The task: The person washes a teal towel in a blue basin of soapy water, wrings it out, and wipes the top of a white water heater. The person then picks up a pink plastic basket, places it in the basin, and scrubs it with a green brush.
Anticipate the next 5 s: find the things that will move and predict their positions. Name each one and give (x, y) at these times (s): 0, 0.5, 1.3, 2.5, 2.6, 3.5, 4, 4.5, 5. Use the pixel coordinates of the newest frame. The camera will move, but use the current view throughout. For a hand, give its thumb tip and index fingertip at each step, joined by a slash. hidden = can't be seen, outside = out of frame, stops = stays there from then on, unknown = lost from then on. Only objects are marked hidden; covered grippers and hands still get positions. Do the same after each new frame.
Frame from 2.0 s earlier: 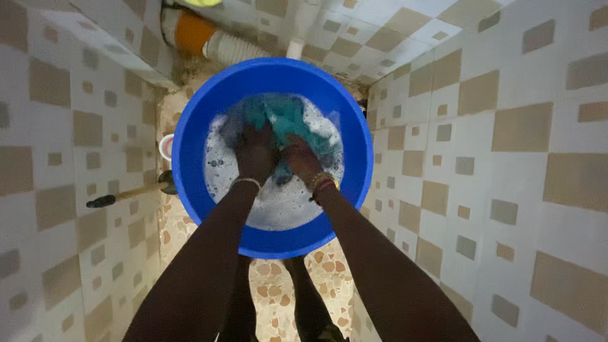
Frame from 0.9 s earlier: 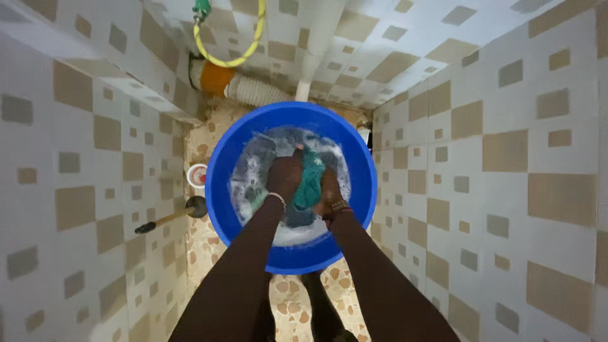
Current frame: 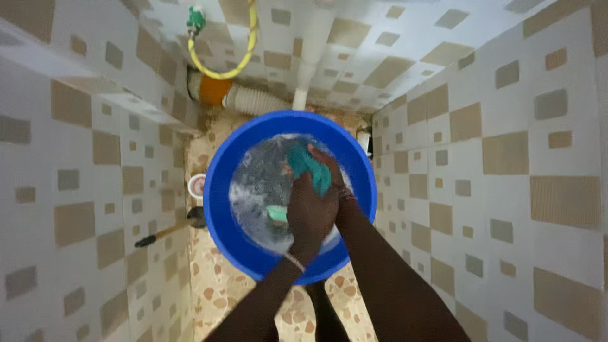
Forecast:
teal towel with snowman: (310, 168) (297, 178) (294, 186) (290, 169) (294, 169) (291, 173) (294, 162) (280, 157) (304, 183)
left hand: (336, 181)/(314, 174) (290, 156)/(282, 149) (294, 168)/(291, 172) (298, 154)/(303, 149) (299, 164)/(300, 154) (304, 180)/(306, 180) (319, 176)/(305, 169) (293, 146)/(294, 148) (320, 183)/(329, 179)
right hand: (315, 151)/(307, 157) (311, 157)/(307, 161) (305, 152)/(295, 146) (287, 148)/(292, 145) (296, 144)/(279, 137) (273, 149)/(273, 146) (284, 129)/(293, 140) (285, 128)/(272, 108) (272, 163)/(265, 152)

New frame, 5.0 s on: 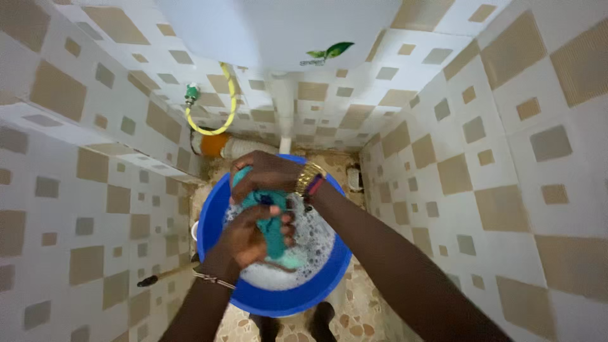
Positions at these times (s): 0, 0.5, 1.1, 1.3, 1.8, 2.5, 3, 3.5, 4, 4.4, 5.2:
teal towel with snowman: (264, 207) (255, 190) (248, 176) (245, 132) (158, 6) hidden hidden hidden hidden hidden hidden
left hand: (273, 205)/(283, 202) (280, 207)/(274, 210) (267, 192)/(240, 165) (264, 166)/(254, 143) outside/(155, 6) unknown
right hand: (237, 193)/(235, 186) (251, 172)/(263, 179) (235, 153)/(268, 142) (227, 131)/(277, 127) outside unknown

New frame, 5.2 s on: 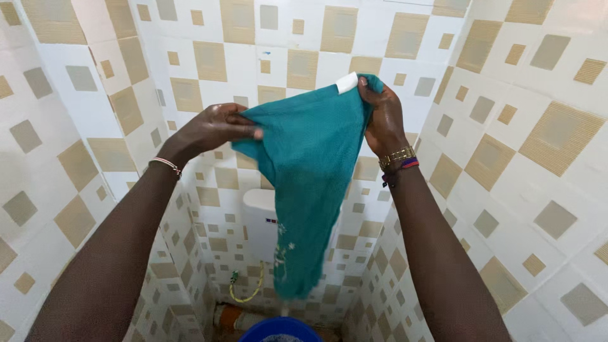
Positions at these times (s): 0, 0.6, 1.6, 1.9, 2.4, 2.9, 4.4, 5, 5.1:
teal towel with snowman: (309, 171) (301, 176) (285, 200) (287, 199) (298, 185) (309, 194) (311, 156) (303, 140) (302, 147)
left hand: (256, 131)/(250, 123) (237, 133)/(230, 130) (267, 100)/(264, 105) (291, 103)/(290, 104) (295, 100)/(289, 112) (287, 164)/(281, 156) (292, 150)/(297, 147) (301, 70)/(293, 77) (302, 56)/(307, 70)
right hand: (359, 81)/(353, 85) (369, 97)/(362, 105) (324, 113)/(322, 121) (303, 111)/(295, 117) (309, 120)/(307, 117) (325, 117)/(325, 116) (366, 30)/(345, 28) (394, 83)/(366, 88) (385, 90)/(346, 103)

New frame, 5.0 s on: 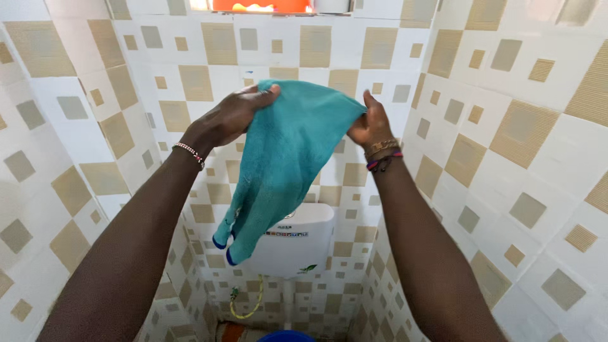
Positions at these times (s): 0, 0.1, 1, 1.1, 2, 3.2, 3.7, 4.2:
teal towel with snowman: (287, 152) (285, 159) (290, 175) (288, 176) (287, 156) (282, 161) (280, 157) (275, 160)
left hand: (276, 88)/(272, 94) (275, 75)/(284, 87) (242, 92)/(259, 105) (240, 101)/(257, 113) (253, 108)/(253, 106) (243, 105)/(241, 108) (238, 102)/(235, 102) (239, 110)/(230, 106)
right hand: (369, 92)/(344, 98) (360, 100)/(326, 114) (310, 139)/(294, 139) (307, 141)/(293, 138) (317, 115)/(312, 118) (316, 120)/(335, 106) (314, 120)/(320, 105) (312, 123)/(317, 111)

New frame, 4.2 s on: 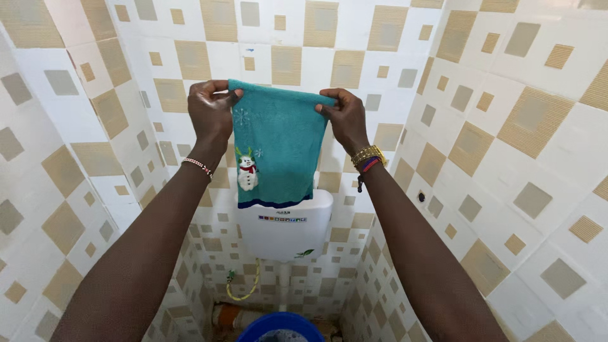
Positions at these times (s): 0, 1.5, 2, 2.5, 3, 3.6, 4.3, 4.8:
teal towel with snowman: (277, 144) (279, 142) (268, 147) (279, 158) (290, 122) (305, 127) (274, 128) (279, 136)
left hand: (241, 90)/(230, 86) (246, 124)/(230, 83) (251, 111)/(227, 85) (256, 131)/(253, 133) (271, 81)/(231, 16) (272, 97)/(280, 85) (254, 79)/(264, 86) (236, 88)/(247, 97)
right hand: (317, 106)/(321, 94) (313, 124)/(308, 123) (305, 121)/(296, 125) (306, 136)/(300, 136) (332, 105)/(331, 83) (349, 109)/(337, 106) (315, 123)/(308, 129) (328, 124)/(316, 127)

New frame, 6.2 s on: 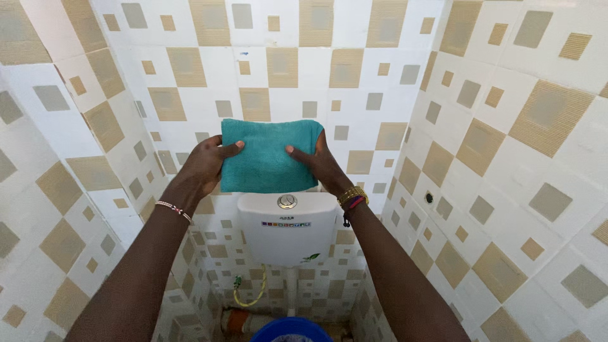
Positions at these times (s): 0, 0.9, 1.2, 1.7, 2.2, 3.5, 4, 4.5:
teal towel with snowman: (270, 156) (272, 163) (277, 170) (283, 176) (287, 158) (280, 195) (276, 196) (273, 198)
left hand: (240, 144)/(236, 143) (236, 137)/(241, 140) (243, 148)/(241, 156) (256, 167)/(253, 161) (282, 164)/(278, 147) (295, 206)/(287, 188) (286, 216)/(285, 191) (290, 208)/(282, 189)
right hand: (292, 147)/(310, 125) (305, 150)/(302, 159) (307, 151)/(307, 151) (305, 157)/(312, 159) (292, 152)/(293, 152) (288, 219)/(291, 189) (282, 218)/(290, 191) (286, 214)/(288, 189)

